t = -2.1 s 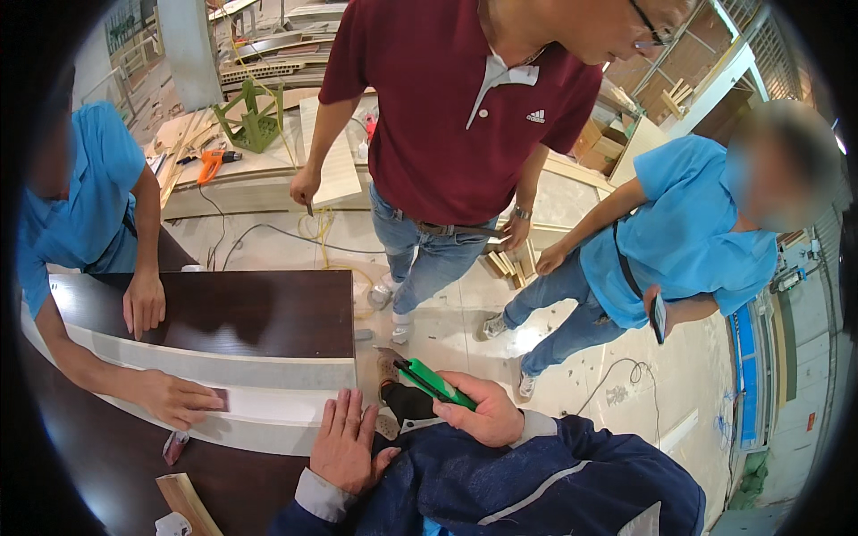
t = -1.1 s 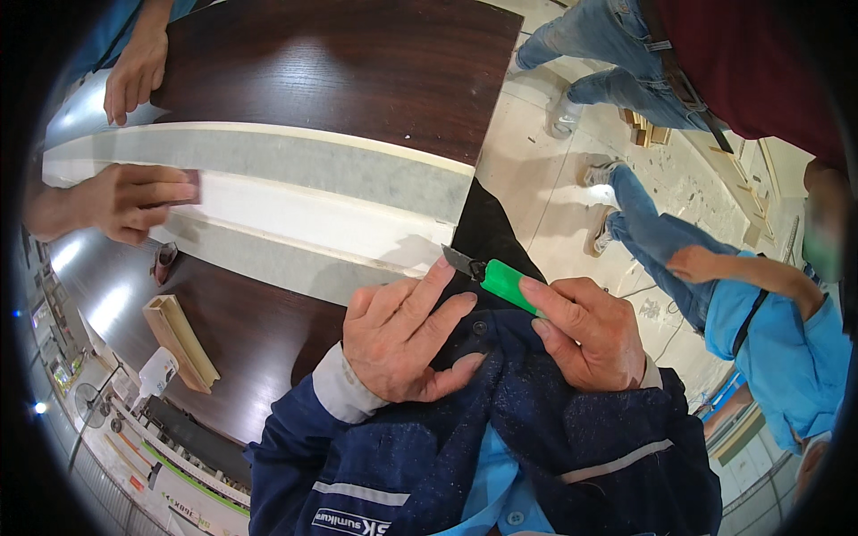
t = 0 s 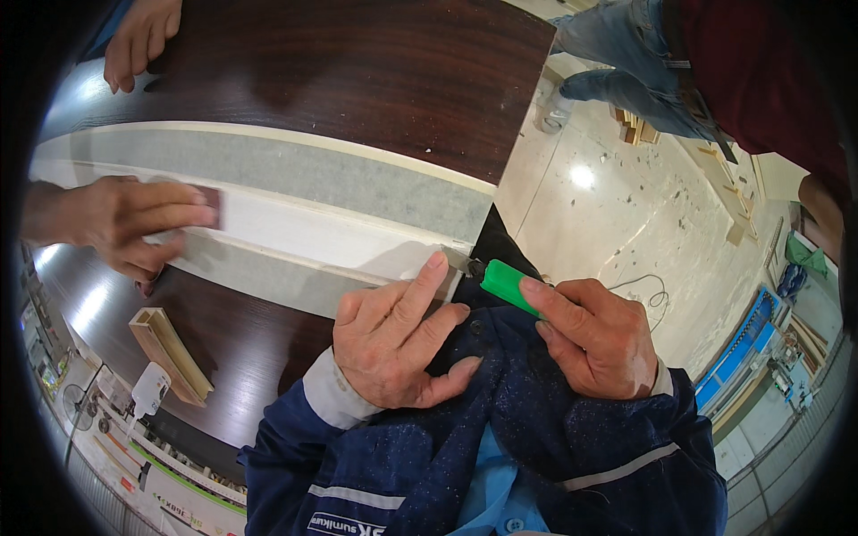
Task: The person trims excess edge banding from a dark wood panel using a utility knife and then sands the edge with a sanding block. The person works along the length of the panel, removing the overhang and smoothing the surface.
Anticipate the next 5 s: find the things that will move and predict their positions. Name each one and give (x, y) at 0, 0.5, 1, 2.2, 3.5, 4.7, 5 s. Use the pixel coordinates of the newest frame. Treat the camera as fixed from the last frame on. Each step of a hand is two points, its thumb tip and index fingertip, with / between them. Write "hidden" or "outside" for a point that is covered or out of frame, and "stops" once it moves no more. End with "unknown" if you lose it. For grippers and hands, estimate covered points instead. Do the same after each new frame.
green and black utility knife: (509, 285) (517, 287) (528, 294) (525, 301) (516, 293) (533, 294) (543, 290)
left hand: (469, 352)/(454, 309) (471, 352)/(454, 314) (475, 358)/(461, 319) (475, 355)/(452, 324) (470, 353)/(449, 327) stops
right hand: (543, 329)/(524, 280) (557, 333)/(532, 283) (565, 341)/(543, 292) (563, 350)/(540, 298) (556, 348)/(533, 292) (571, 346)/(541, 298) (570, 332)/(563, 283)

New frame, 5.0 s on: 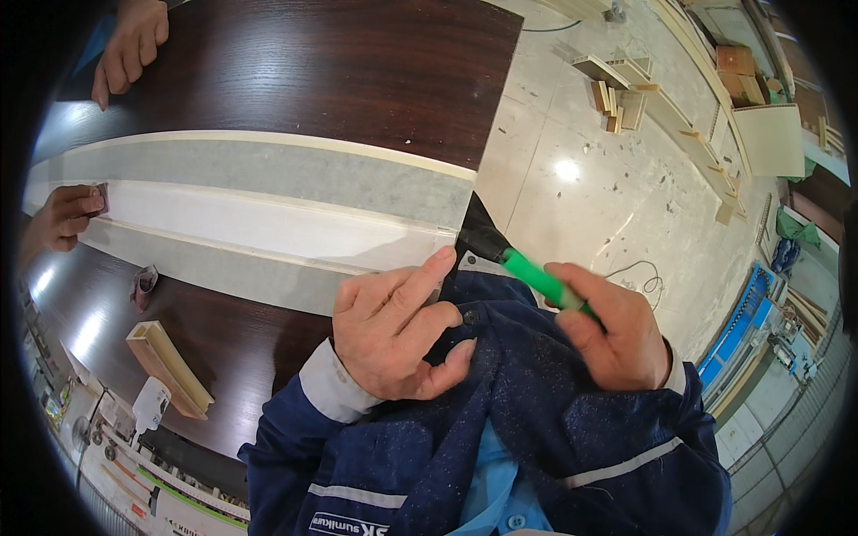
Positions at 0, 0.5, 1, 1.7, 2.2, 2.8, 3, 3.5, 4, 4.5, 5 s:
green and black utility knife: (531, 273) (545, 229) (523, 224) (516, 217) (525, 217) (516, 216) (514, 212) (513, 211) (511, 209) (518, 207) (558, 284)
left hand: (460, 340)/(442, 321) (450, 298)/(414, 232) (449, 276)/(394, 176) stops
right hand: (562, 313)/(549, 264) (568, 262)/(542, 215) (556, 245)/(522, 204) (558, 235)/(521, 204) (574, 229)/(537, 203) (561, 227)/(522, 202) (560, 225)/(522, 200) (560, 224)/(520, 201) (563, 205)/(514, 191) (571, 206)/(521, 189) (581, 315)/(558, 272)

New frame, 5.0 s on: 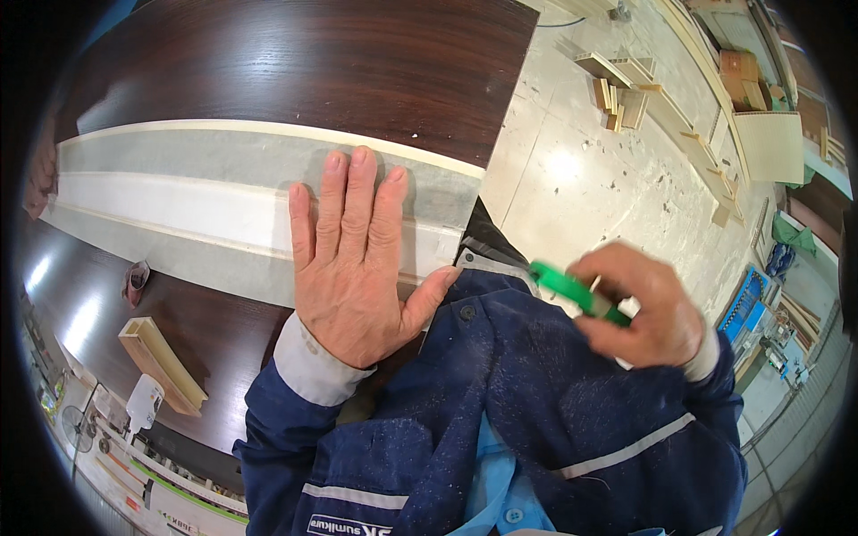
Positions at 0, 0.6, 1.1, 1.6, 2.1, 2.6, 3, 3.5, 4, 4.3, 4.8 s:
green and black utility knife: (563, 285) (513, 285) (514, 281) (516, 283) (524, 287) (523, 288) (520, 284) (522, 283) (526, 274) (526, 270) (546, 257)
right hand: (585, 318)/(565, 274) (549, 330)/(521, 270) (550, 326)/(522, 265) (555, 331)/(527, 267) (559, 336)/(533, 272) (559, 334)/(530, 274) (554, 331)/(528, 268) (559, 327)/(531, 263) (564, 311)/(532, 256) (563, 303)/(533, 251) (572, 281)/(547, 234)

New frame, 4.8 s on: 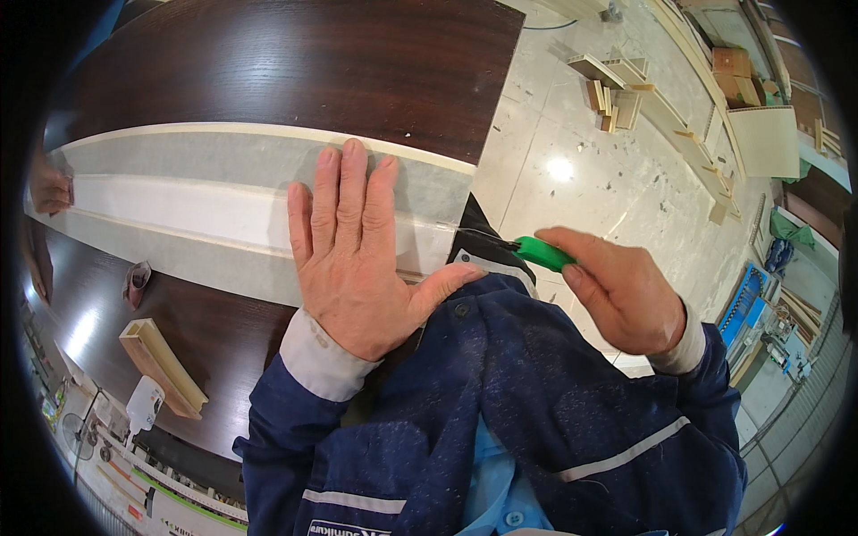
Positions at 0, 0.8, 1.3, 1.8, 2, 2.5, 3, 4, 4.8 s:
green and black utility knife: (539, 252) (517, 213) (516, 211) (514, 211) (512, 210) (514, 209) (521, 211) (571, 203) (566, 212)
left hand: (461, 268)/(383, 162) (443, 258)/(384, 161) unknown
right hand: (566, 275)/(539, 230) (544, 228)/(505, 194) (544, 224)/(504, 195) (542, 223)/(502, 195) (546, 218)/(509, 195) (543, 209)/(511, 188) (563, 213)/(517, 187) (591, 248)/(566, 182) (572, 254)/(558, 199)

